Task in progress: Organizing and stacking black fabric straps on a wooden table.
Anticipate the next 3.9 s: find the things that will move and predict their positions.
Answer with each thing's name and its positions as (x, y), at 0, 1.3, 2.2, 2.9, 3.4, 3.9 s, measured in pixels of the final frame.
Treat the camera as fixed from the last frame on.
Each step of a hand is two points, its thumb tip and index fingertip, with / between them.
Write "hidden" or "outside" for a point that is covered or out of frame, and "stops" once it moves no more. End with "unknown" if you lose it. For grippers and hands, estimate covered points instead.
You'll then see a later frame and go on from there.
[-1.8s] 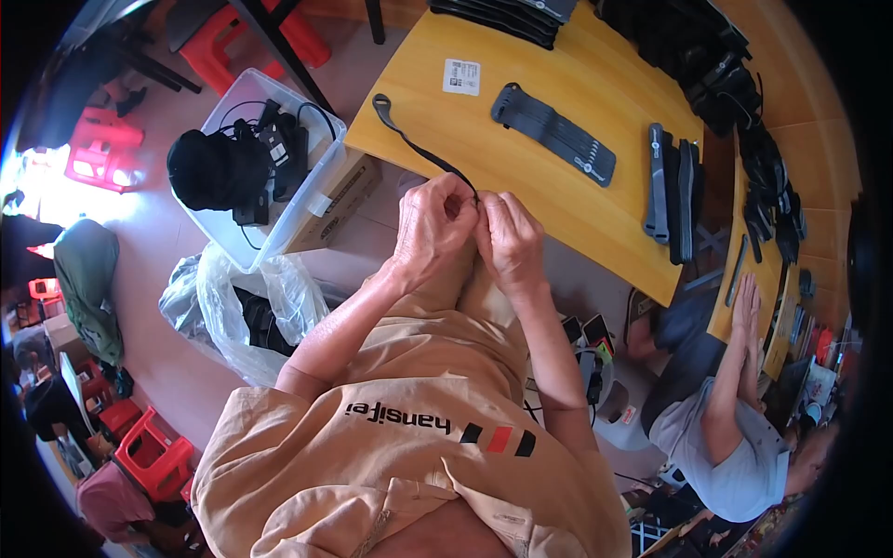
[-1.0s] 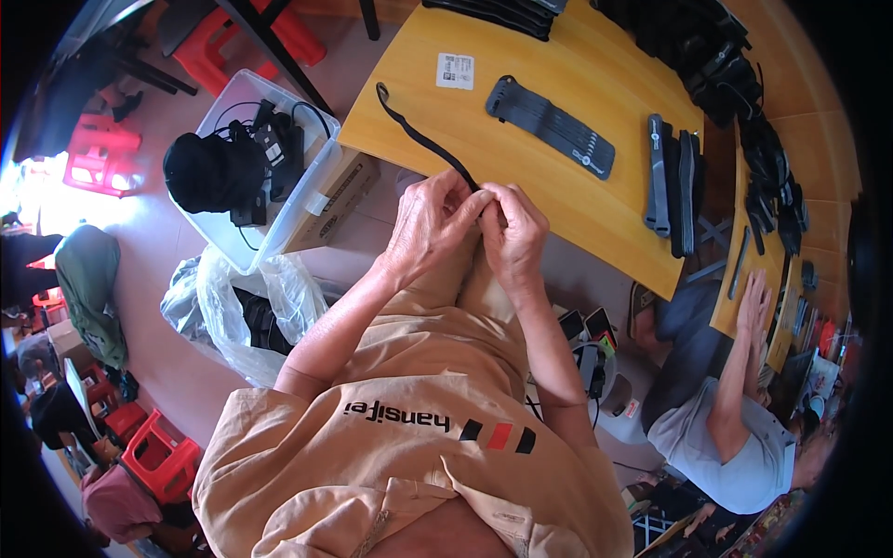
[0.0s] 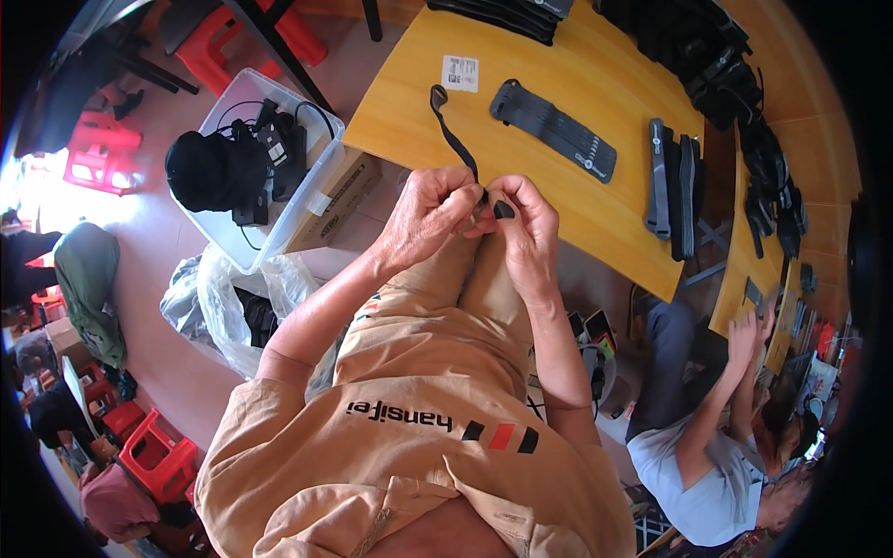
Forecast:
gray fabric strap with logo: (459, 146) (454, 185) (152, 199) (415, 73) (405, 89) (405, 89)
gray fabric strap with logo: (459, 146) (454, 185) (547, 290) (494, 295) (500, 287) (535, 254)
left hand: (472, 189)/(461, 216) (491, 215)/(468, 248) (154, 204)/(142, 236) (389, 103)/(410, 121) (397, 126)/(415, 181) (538, 262)/(540, 242)
right hand: (495, 194)/(488, 194) (484, 218)/(489, 240) (580, 286)/(582, 305) (521, 301)/(520, 295) (546, 286)/(544, 276) (555, 262)/(555, 238)

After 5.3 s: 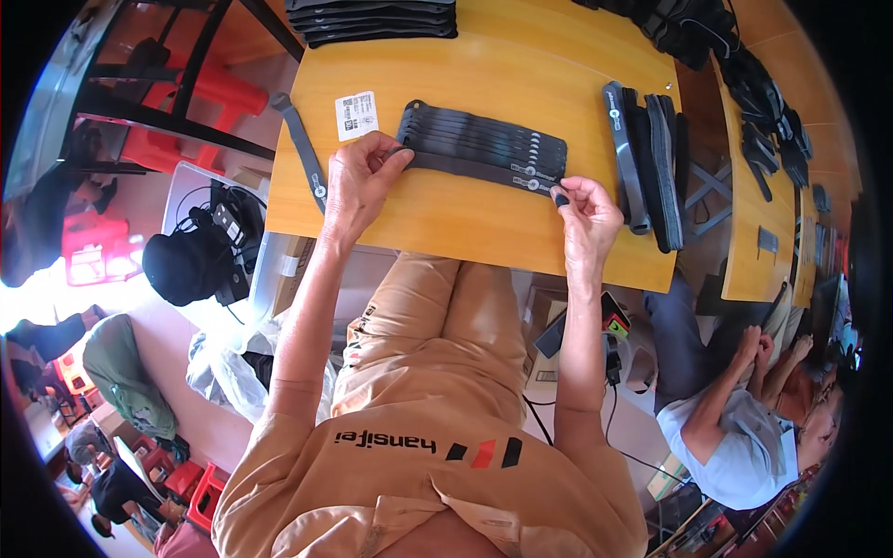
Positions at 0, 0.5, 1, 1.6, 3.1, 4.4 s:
left hand: (407, 154)/(398, 156) (406, 150)/(396, 153) (411, 150)/(401, 152) (406, 147)/(396, 151) (405, 145)/(384, 139) (477, 186)/(457, 120)
right hand: (554, 189)/(561, 182) (554, 185)/(563, 180) (557, 186)/(564, 180) (552, 185)/(560, 180) (557, 182)/(562, 178) (503, 183)/(528, 139)

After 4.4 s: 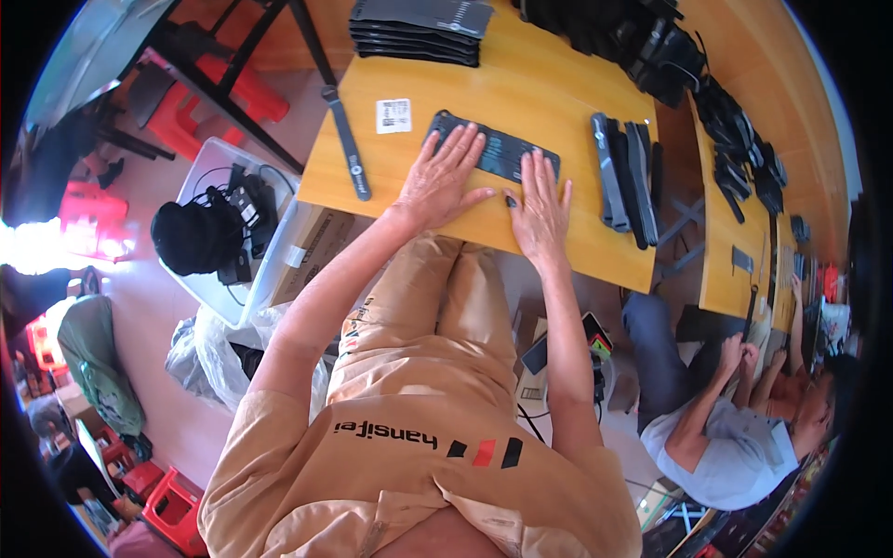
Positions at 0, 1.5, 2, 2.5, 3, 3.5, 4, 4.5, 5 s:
gray fabric strap with logo: (346, 142) (460, 214) (494, 177) stops
left hand: (488, 188)/(477, 132) (404, 186)/(407, 179) (437, 152)/(432, 150) (430, 154)/(425, 152) stops
right hand: (508, 191)/(531, 155) (525, 243)/(517, 243) (551, 204)/(555, 201) (551, 203)/(554, 199) (548, 199)/(554, 195) stops

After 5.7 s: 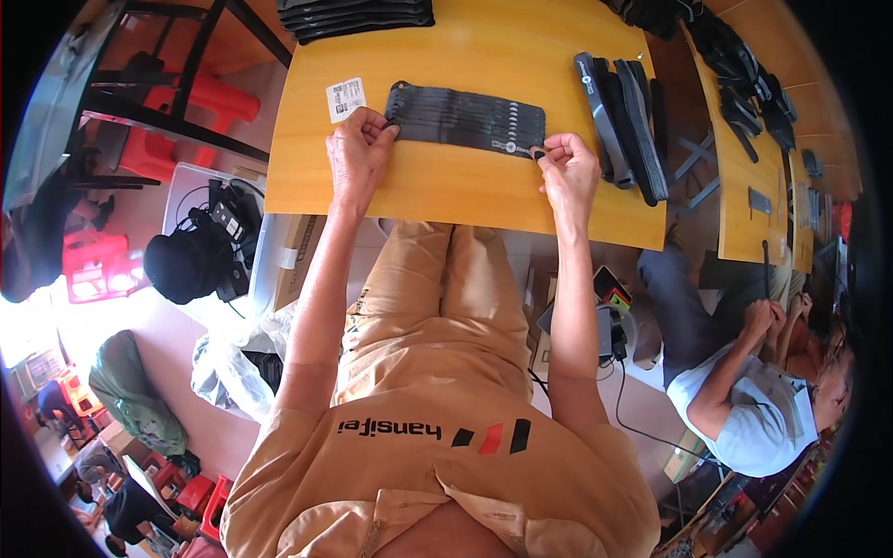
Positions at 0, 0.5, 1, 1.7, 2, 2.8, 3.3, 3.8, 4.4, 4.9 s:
sheet of overlapping gray straps: (466, 119) (466, 119) (466, 119) (468, 119) (465, 117) (505, 154) (448, 179) (450, 216) (456, 225) (448, 242)
left hand: (393, 128)/(382, 127) (368, 112)/(357, 107) unknown
right hand: (540, 149)/(544, 148) (550, 150)/(548, 143) (482, 137)/(491, 96) (573, 128)/(570, 110) (567, 128)/(560, 111) (576, 129)/(568, 112) (568, 131)/(530, 126) (569, 160)/(545, 179) (589, 175)/(561, 187) (589, 184)/(560, 201)

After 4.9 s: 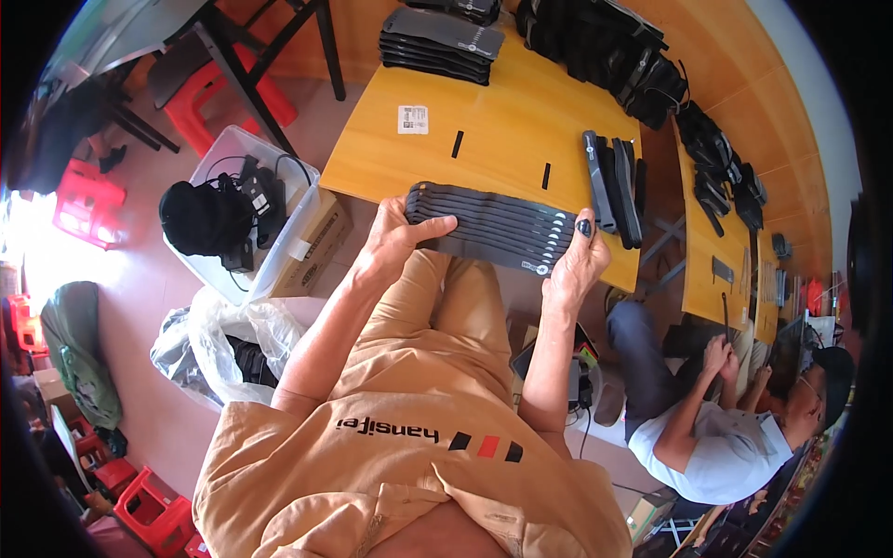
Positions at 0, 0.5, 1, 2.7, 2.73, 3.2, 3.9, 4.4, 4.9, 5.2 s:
sheet of overlapping gray straps: (490, 227) (487, 226) (488, 181) (452, 30) (451, 28) (441, 24) (451, 24) stops
left hand: (456, 223)/(455, 206) (445, 193)/(441, 208) (391, 136)/(421, 156) (401, 15)/(391, 12) (403, 14)/(393, 10) (397, 10)/(382, 5) (408, 5)/outside (431, 43)/(428, 22) (421, 26)/(420, 2) (455, 44)/(454, 21)
right hand: (588, 209)/(564, 224) (585, 195)/(569, 221) (581, 157)/(564, 181) (511, 36)/(507, 52) (511, 33)/(508, 49) (492, 25)/(496, 31) (513, 27)/(512, 23) (455, 54)/(465, 33) (501, 75)/(511, 53) (653, 205)/(659, 203)

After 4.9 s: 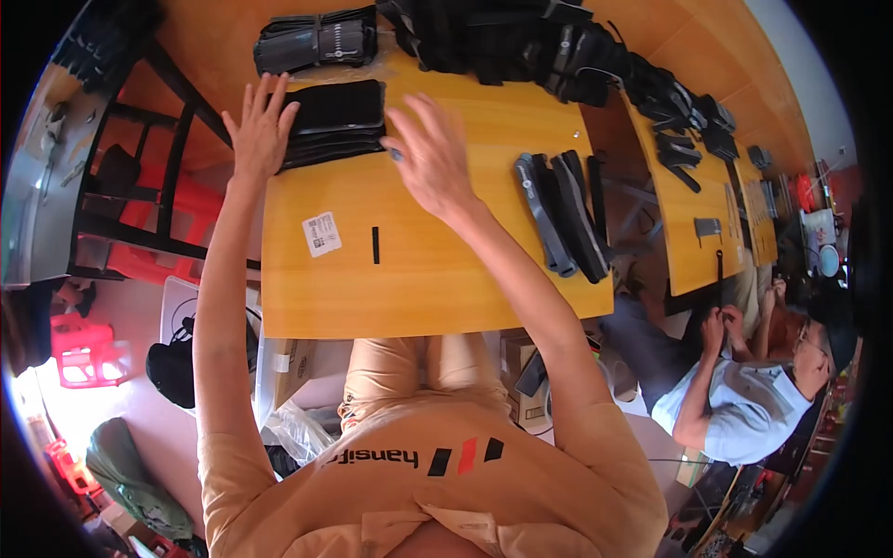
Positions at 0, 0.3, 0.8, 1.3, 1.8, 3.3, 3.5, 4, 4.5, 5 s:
black fabric strap with slotted end: (597, 195) (597, 195) (585, 180) (609, 194) (609, 194) (666, 219) (631, 212) (527, 265) (510, 280) (447, 286)
left hand: (293, 105)/(281, 76) (328, 133)/(317, 103) (608, 255)/(593, 212) (596, 251)/(591, 218) (592, 247)/(590, 214) (574, 281)/(575, 266) outside outside outside (415, 392)/(416, 354)
right hand: (396, 143)/(400, 110) (615, 207)/(621, 201) (584, 207)/(582, 207) (600, 213)/(598, 208) (598, 227)/(597, 216) (644, 243)/(641, 232) (613, 261)/(613, 244) (507, 322)/(502, 296) (486, 332)/(483, 311) (470, 341)/(468, 316)

